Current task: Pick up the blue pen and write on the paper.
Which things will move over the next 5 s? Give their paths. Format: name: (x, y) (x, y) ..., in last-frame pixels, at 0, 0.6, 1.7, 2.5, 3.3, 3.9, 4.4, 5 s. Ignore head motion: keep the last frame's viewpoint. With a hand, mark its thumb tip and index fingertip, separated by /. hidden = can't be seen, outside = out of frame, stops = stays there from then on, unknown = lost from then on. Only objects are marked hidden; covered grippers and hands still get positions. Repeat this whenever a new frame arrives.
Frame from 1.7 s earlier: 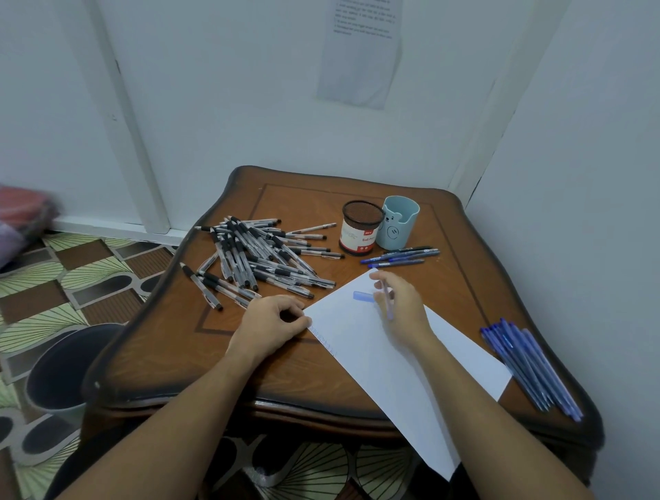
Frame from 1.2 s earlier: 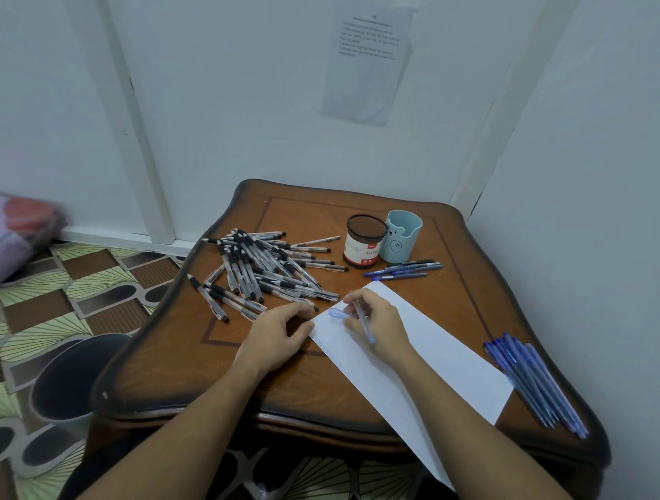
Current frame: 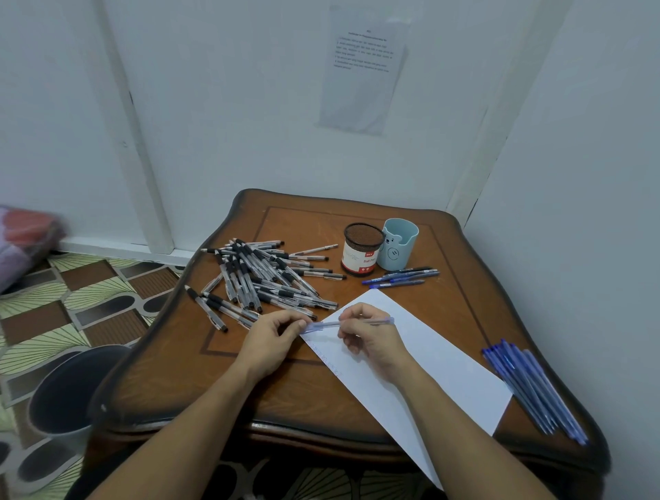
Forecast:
translucent light blue pen: (356, 323) (345, 324) (511, 340) hidden hidden hidden hidden hidden
light blue pen cap: (312, 327) (317, 327) (497, 319) hidden hidden hidden hidden hidden
blue ballpoint pen: (397, 283) (397, 283) (397, 283) (397, 283) (392, 290) (388, 286) (376, 328) (374, 342)
left hand: (302, 319)/(312, 320) (307, 322)/(315, 322) (319, 340)/(316, 324) stops
right hand: (340, 324)/(335, 323) (336, 319)/(323, 316) (520, 349)/(514, 351) (451, 324)/(447, 314) (390, 285)/(387, 284) (373, 289)/(372, 267) (359, 313)/(349, 325) (332, 346)/(348, 357)

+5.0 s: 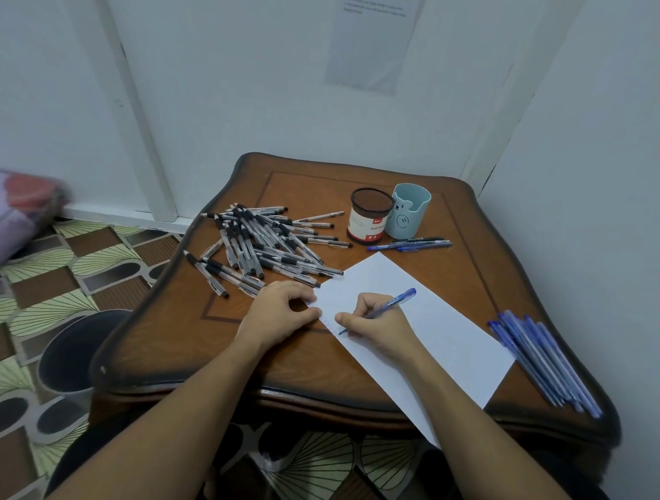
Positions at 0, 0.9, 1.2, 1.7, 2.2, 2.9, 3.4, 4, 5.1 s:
blue ballpoint pen: (379, 310) (379, 311) (379, 312) (380, 312) (380, 312) (387, 302) (397, 298) (563, 362) hidden
right hand: (336, 314)/(352, 326) (343, 317)/(359, 331) (345, 320)/(362, 333) (346, 317)/(361, 331) (346, 315)/(363, 329) (381, 274)/(365, 283) (392, 287)/(378, 282) (549, 349)/(538, 337) (393, 245)/(389, 242)

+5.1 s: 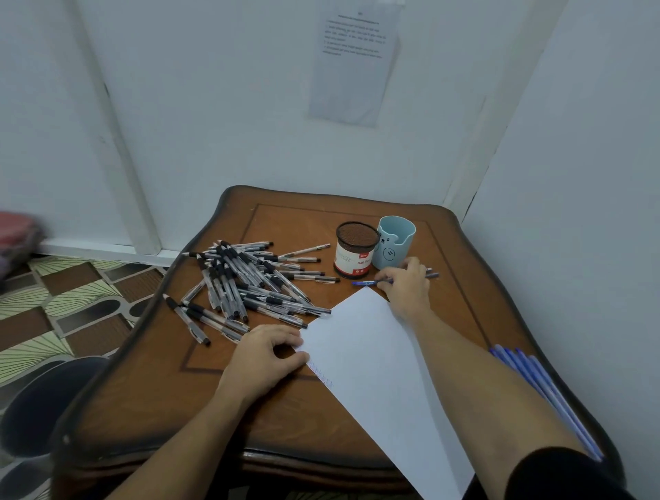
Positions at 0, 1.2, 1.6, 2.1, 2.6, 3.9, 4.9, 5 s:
blue ballpoint pen: (378, 282) (399, 342) (375, 353) (370, 357) (369, 358) (373, 356) (372, 344) (369, 343)
right hand: (380, 280)/(376, 276) (387, 315)/(383, 332) (346, 331)/(336, 340) (332, 360)/(350, 377) (337, 364)/(351, 380) (340, 358)/(355, 378) (372, 317)/(355, 331) (369, 317)/(352, 332)

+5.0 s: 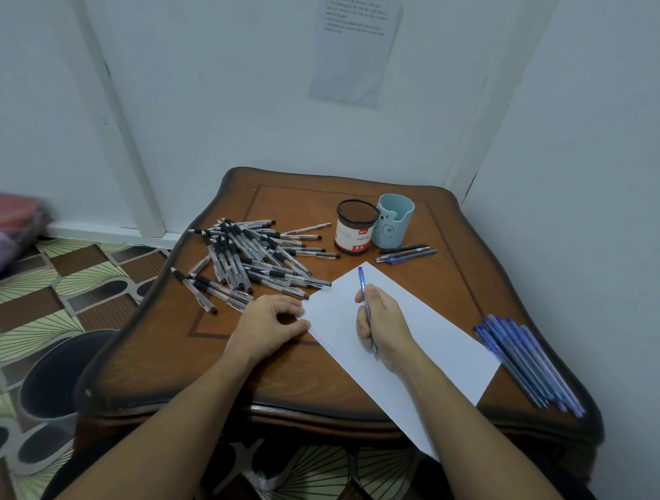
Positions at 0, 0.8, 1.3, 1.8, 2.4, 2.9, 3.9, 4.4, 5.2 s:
blue ballpoint pen: (367, 310) (535, 345) hidden hidden hidden hidden hidden hidden hidden
blue ballpoint pen: (411, 257) (411, 257) (411, 257) (407, 263) (393, 272) (390, 312) (371, 326) stops
right hand: (368, 287)/(351, 301) (532, 337)/(519, 336) (486, 295)/(477, 286) (401, 262)/(395, 259) (371, 268)/(369, 266) (365, 292)/(360, 313) (333, 333)/(350, 350) (335, 330)/(354, 345) (339, 331)/(357, 347)

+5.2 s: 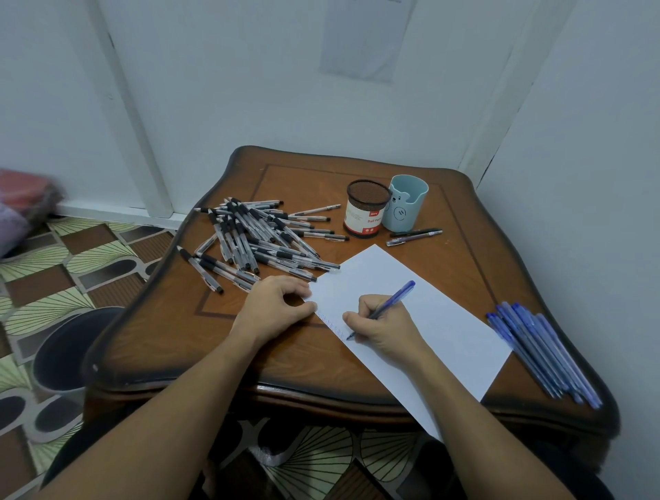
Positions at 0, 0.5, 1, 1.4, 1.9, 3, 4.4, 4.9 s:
blue ballpoint pen: (383, 309) (391, 304) (387, 301) (387, 286) (555, 330) hidden hidden hidden
clear pen with dark grip: (415, 238) (415, 238) (415, 238) (415, 238) (415, 238) (414, 236) (403, 281) (394, 311)
clear pen cap: (397, 242) (397, 242) (397, 242) (397, 242) (397, 242) (395, 242) (370, 276) (370, 276)
right hand: (347, 314)/(366, 330) (352, 299)/(367, 322) (382, 275)/(365, 286) (384, 277)/(370, 271) (547, 327)/(540, 314) (399, 243)/(389, 235) (408, 270)/(384, 265) (354, 310)/(358, 314)

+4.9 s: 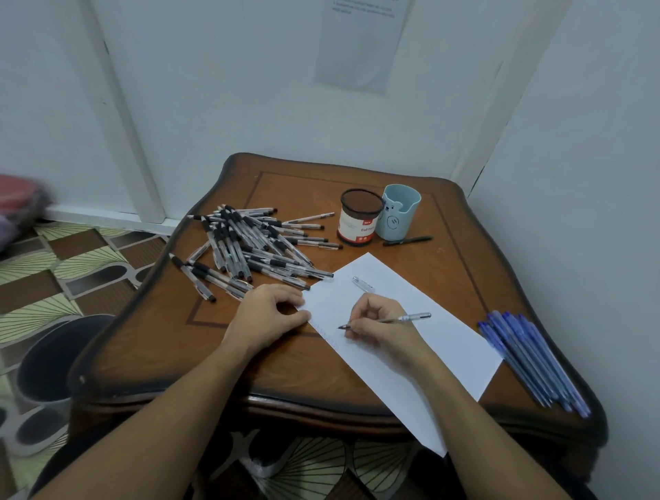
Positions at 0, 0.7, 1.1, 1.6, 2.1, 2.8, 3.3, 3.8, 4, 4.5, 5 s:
clear pen with dark grip: (387, 321) (379, 323) (380, 323) (382, 322) (382, 322) (408, 304) (376, 291) (341, 312) (365, 285) (357, 293) (343, 286)
clear pen cap: (363, 285) (363, 285) (363, 285) (363, 285) (363, 285) (363, 285) (361, 284) (314, 301) (311, 298) (311, 296) (309, 290)
left hand: (311, 309)/(305, 298) (311, 309)/(306, 298) (310, 310)/(306, 298) (311, 308)/(307, 298) (310, 308)/(306, 297) (311, 309)/(307, 299) (311, 310)/(306, 297) (303, 297)/(310, 290) (299, 293)/(307, 292) (298, 292)/(306, 290) (295, 288)/(301, 290)
right hand: (348, 320)/(351, 324) (348, 330)/(369, 340) (348, 328)/(367, 339) (352, 327)/(372, 339) (353, 326)/(372, 337) (405, 274)/(371, 300) (369, 283)/(365, 279) (313, 302)/(312, 296) (353, 278)/(333, 275) (336, 293)/(334, 293) (328, 283)/(321, 278)

